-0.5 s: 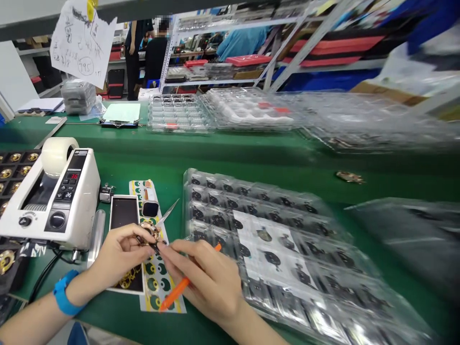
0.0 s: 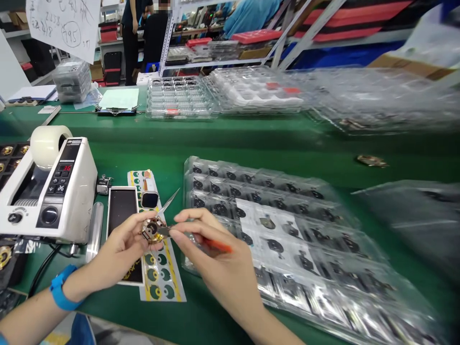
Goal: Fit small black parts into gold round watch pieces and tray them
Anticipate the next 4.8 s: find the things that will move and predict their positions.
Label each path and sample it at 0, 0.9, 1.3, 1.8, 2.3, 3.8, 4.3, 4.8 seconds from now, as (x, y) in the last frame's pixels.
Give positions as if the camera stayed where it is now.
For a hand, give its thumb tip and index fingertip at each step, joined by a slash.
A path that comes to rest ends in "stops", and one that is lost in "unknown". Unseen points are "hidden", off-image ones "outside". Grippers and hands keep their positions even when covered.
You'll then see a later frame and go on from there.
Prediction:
orange plastic stick: (212, 243) (194, 239) (182, 239) (175, 242) (172, 257) (179, 266) (202, 269) (191, 268)
gold round watch piece: (153, 230) (156, 233) (154, 231) (151, 230) (153, 233) (151, 236) (145, 242) (147, 243)
small black disc part: (163, 231) (157, 232) (154, 232) hidden hidden hidden hidden hidden
left hand: (153, 236)/(161, 214) (160, 243)/(165, 221) (163, 242)/(160, 223) (156, 230)/(153, 225) (145, 233)/(151, 237) (154, 239)/(158, 234) (161, 238)/(147, 240) (162, 245)/(149, 247)
right hand: (173, 229)/(170, 237) (167, 226)/(165, 238) (164, 226)/(163, 238) (158, 228)/(156, 225) (161, 233)/(159, 233) (160, 237)/(155, 236) (166, 241)/(161, 248) (161, 241)/(169, 266)

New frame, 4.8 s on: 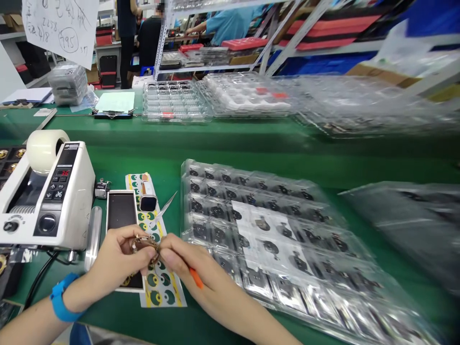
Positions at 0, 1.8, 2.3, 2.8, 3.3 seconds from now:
orange plastic stick: (193, 274) (200, 249) (201, 241) (199, 242) (205, 239)
gold round watch piece: (147, 249) (162, 249) (167, 247) (166, 247) (167, 241)
left hand: (163, 251)/(150, 253) (65, 266)/(63, 295) (163, 246)/(150, 266) (160, 244)/(149, 267) (140, 228)/(141, 236)
right hand: (162, 247)/(170, 272) (179, 254)/(171, 260) (182, 242)/(175, 260) (178, 240)/(174, 261) (185, 238)/(178, 257)

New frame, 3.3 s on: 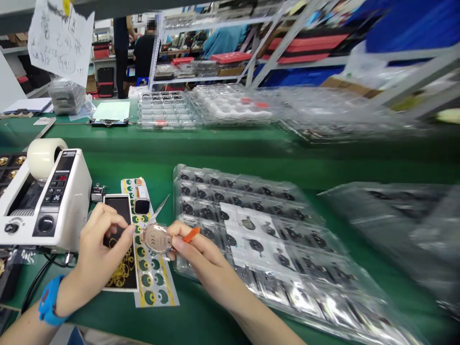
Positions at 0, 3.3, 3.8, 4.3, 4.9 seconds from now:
orange plastic stick: (190, 236) hidden hidden hidden (199, 254)
gold round watch piece: (157, 239) hidden hidden (241, 166) (241, 166)
gold round watch piece: hidden hidden outside (28, 277) (131, 226)
left hand: (133, 227)/(133, 235) outside outside (22, 266)/(14, 258) (133, 229)/(132, 210)

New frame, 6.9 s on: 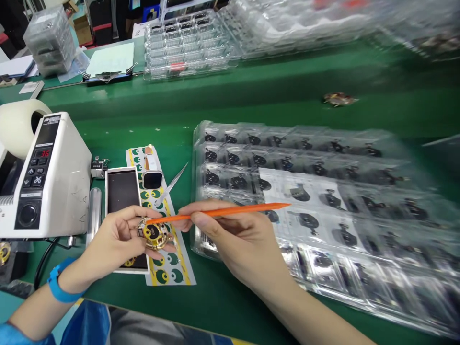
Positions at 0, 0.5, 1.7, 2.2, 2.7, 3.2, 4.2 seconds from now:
orange plastic stick: (218, 213) (235, 226) (257, 251) (173, 227) (193, 236) (154, 260) (340, 134)
gold round watch piece: (155, 233) (153, 230) (140, 227) (153, 226) (148, 218) (111, 199) (126, 210)
left hand: (158, 247)/(164, 220) (158, 238)/(160, 214) (154, 231)/(149, 219) (156, 243)/(161, 213) (149, 234)/(153, 206) (120, 208)/(111, 186) (127, 216)/(127, 195)
right hand: (191, 214)/(180, 216) (193, 223)/(182, 225) (203, 234)/(181, 240) (170, 221)/(160, 224) (169, 236)/(175, 250) (152, 249)/(144, 254) (313, 124)/(339, 142)

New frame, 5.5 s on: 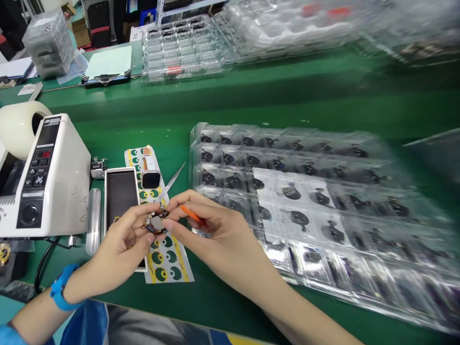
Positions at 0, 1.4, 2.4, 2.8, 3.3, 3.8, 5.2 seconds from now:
orange plastic stick: (192, 214) hidden (183, 253) (189, 275) (190, 271) (192, 257) hidden
gold round watch piece: (157, 222) (144, 230) (146, 228) (149, 232) (138, 238) (140, 235) hidden
left hand: (154, 233)/(163, 209) (146, 232)/(136, 230) (148, 232)/(156, 224) (152, 228)/(140, 223) (156, 243)/(142, 237) (158, 236)/(151, 237) (22, 273)/(24, 306)

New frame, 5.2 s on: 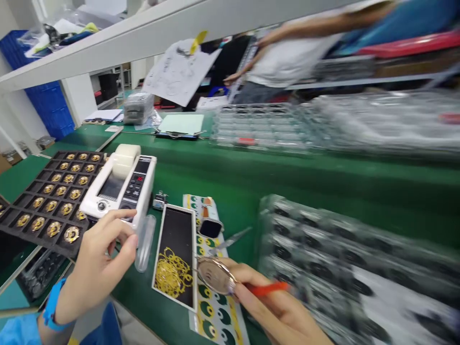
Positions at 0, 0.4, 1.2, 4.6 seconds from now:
orange plastic stick: hidden (271, 259) (271, 265) (344, 271)
gold round watch piece: hidden (236, 257) (234, 258) (323, 179)
left hand: (133, 237)/(135, 256) (227, 258)/(214, 275) (221, 259)/(216, 276) unknown

